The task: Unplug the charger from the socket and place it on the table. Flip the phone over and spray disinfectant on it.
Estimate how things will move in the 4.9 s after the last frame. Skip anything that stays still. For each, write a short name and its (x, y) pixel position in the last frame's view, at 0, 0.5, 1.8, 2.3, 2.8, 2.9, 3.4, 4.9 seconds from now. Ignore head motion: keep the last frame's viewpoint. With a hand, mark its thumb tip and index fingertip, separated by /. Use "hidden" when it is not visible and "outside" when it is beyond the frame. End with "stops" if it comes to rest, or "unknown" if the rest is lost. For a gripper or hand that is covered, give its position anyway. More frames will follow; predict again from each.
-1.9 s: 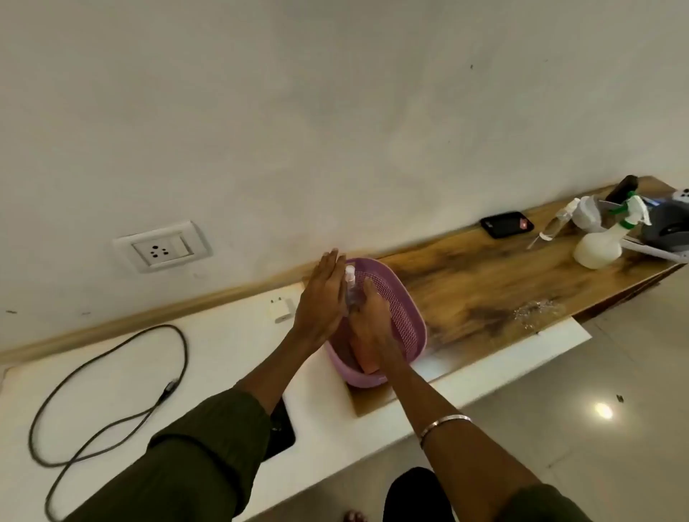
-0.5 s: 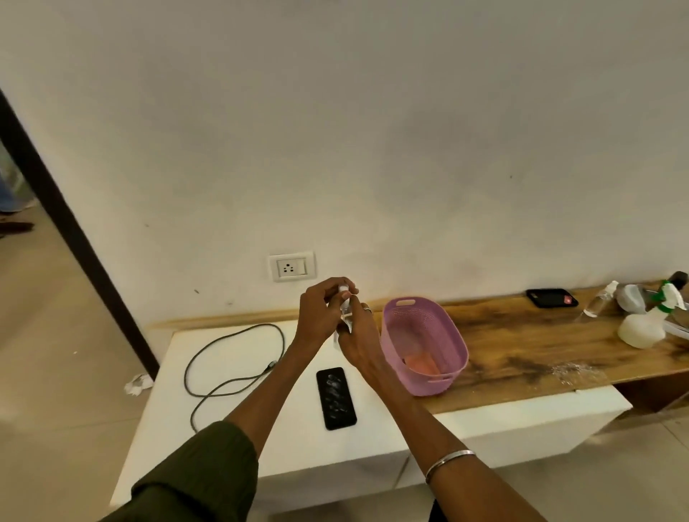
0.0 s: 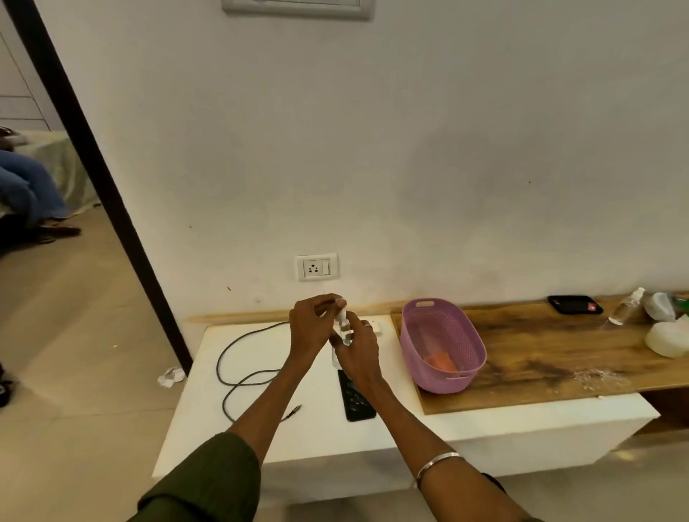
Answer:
small clear spray bottle: (342, 335) (351, 322) (366, 345) (377, 353) (373, 364) (378, 363) (391, 370) (405, 369)
small clear bottle cap: (340, 303) (347, 291) (328, 315) (314, 377) hidden hidden hidden hidden
left hand: (341, 305)/(344, 300) (348, 296)/(349, 292) (338, 325)/(333, 321) (320, 383)/(316, 375) (329, 379)/(312, 361) (346, 379)/(328, 354) (358, 422)/(345, 362) (318, 392)/(318, 375)
right hand: (330, 331)/(337, 316) (339, 325)/(346, 306) (356, 344)/(365, 325) (371, 352)/(377, 332) (371, 355)/(382, 331) (373, 353)/(381, 330) (381, 363)/(384, 345) (391, 361)/(407, 344)

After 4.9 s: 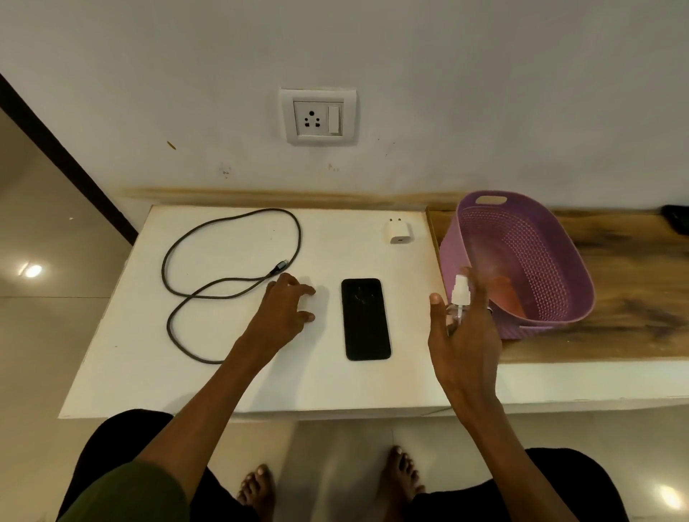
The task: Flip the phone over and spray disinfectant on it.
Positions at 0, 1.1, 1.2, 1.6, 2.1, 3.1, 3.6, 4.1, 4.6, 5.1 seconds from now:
small clear spray bottle: (458, 310) (338, 267) (333, 271) (332, 271) (338, 290) (347, 306) (345, 302) (346, 302) (488, 182) (489, 227)
small clear bottle cap: hidden (317, 220) (311, 218) (325, 237) (333, 243) (346, 257) (341, 254) (347, 252) (520, 128) (515, 198)
left hand: (310, 315)/(311, 290) (318, 224)/(318, 211) (313, 222)/(313, 211) (326, 238)/(331, 229) (328, 238)/(337, 237) (339, 251)/(352, 250) (335, 249)/(346, 246) (334, 249)/(346, 246) (345, 258)/(354, 246) (354, 286)/(353, 262)
right hand: (435, 293)/(468, 268) (318, 269)/(343, 225) (313, 272)/(337, 227) (318, 263)/(319, 255) (320, 267)/(323, 265) (338, 274)/(332, 278) (332, 273)/(330, 275) (341, 264)/(335, 262) (500, 144)/(486, 153) (494, 209)/(497, 207)

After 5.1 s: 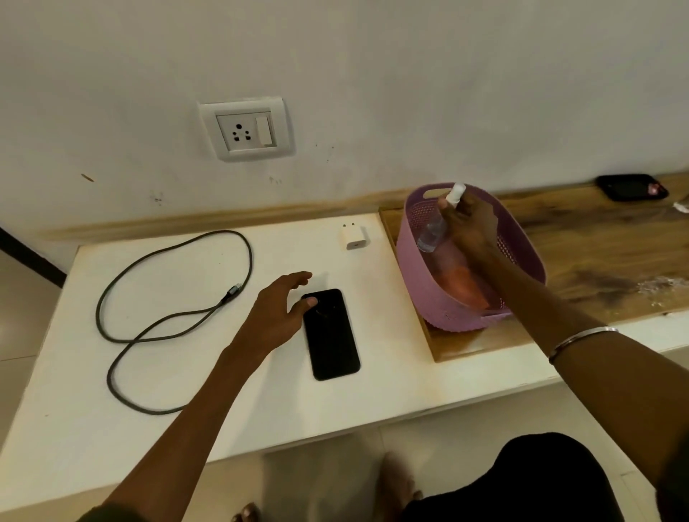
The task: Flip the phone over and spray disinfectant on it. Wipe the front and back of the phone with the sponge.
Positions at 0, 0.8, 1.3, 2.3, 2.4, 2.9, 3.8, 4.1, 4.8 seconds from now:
orange sponge: (463, 287) (467, 292) (422, 233) (334, 285) (332, 287) (318, 303) (318, 366) (336, 373) (355, 318)
left hand: (313, 302)/(309, 276) (334, 365)/(312, 282) (331, 382)/(307, 288) (331, 380)/(302, 286) (330, 380)/(303, 287) (332, 379)/(280, 277) (330, 385)/(296, 284) stops
right hand: (441, 202)/(444, 200) (443, 277)/(452, 259) (424, 205)/(430, 201) (309, 307)/(317, 306) (310, 317)/(314, 307) (304, 332)/(314, 324) (326, 389)/(323, 358) (347, 397)/(336, 361) (336, 349)/(343, 325)

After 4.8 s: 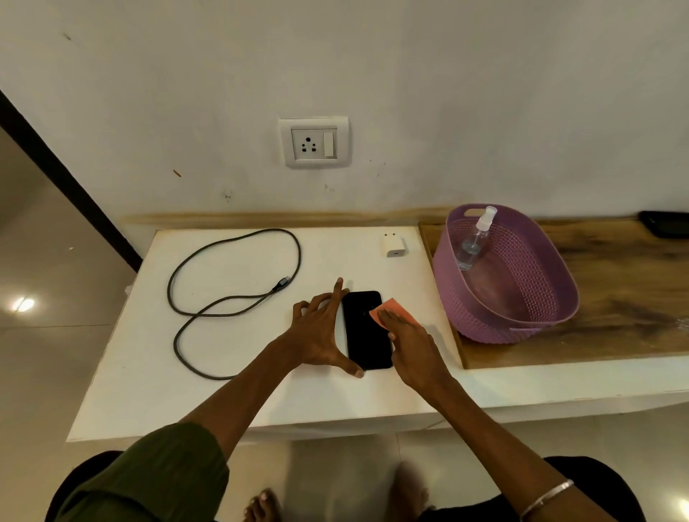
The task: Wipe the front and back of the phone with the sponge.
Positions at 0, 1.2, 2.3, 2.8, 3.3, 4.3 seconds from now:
orange sponge: (393, 315) (374, 300) (396, 307) (371, 326) (398, 318) (381, 340)
right hand: (372, 342)/(378, 323) (341, 347)/(345, 296) (372, 348)/(371, 299) (349, 367)/(342, 323) (378, 355)/(375, 307) (378, 391)/(357, 349)

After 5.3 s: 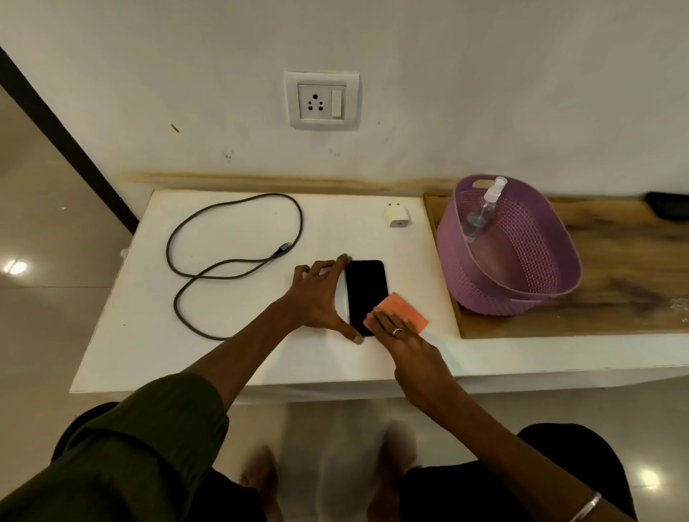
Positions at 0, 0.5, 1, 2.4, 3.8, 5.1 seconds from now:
orange sponge: (398, 315) (392, 327) (414, 337) (377, 277) (409, 334) (389, 273)
right hand: (399, 371)/(375, 323) (379, 364)/(360, 324) (396, 372)/(388, 323) (340, 313)/(347, 272) (404, 356)/(385, 325) (373, 302)/(372, 267)

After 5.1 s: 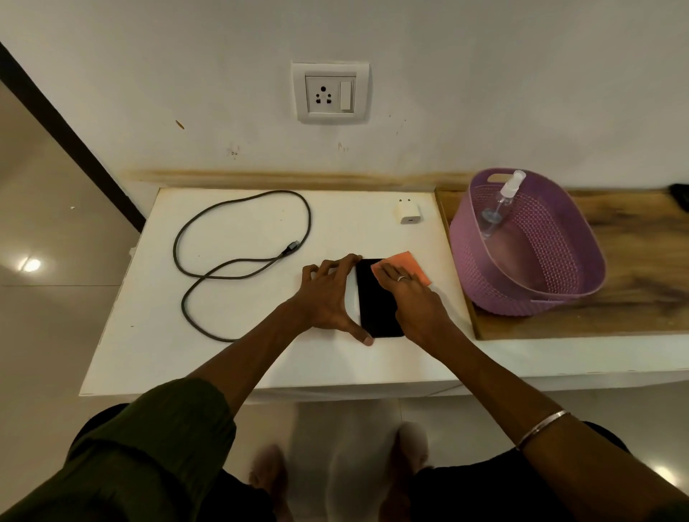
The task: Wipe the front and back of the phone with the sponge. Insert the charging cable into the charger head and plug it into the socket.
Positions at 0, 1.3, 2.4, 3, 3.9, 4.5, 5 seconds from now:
orange sponge: (402, 271) (413, 303) (423, 339) (410, 269) (525, 244) (521, 270) (522, 270)
left hand: (374, 339)/(360, 258) (372, 342)/(358, 260) (376, 343)/(362, 259) (375, 341)/(361, 259) (376, 341)/(361, 254) (374, 343)/(360, 254) (329, 264)/(337, 237)
right hand: (385, 301)/(383, 264) (400, 331)/(395, 287) (413, 375)/(400, 328) (397, 290)/(389, 261) (523, 247)/(506, 230) (507, 268)/(486, 249) (497, 175)/(472, 158)

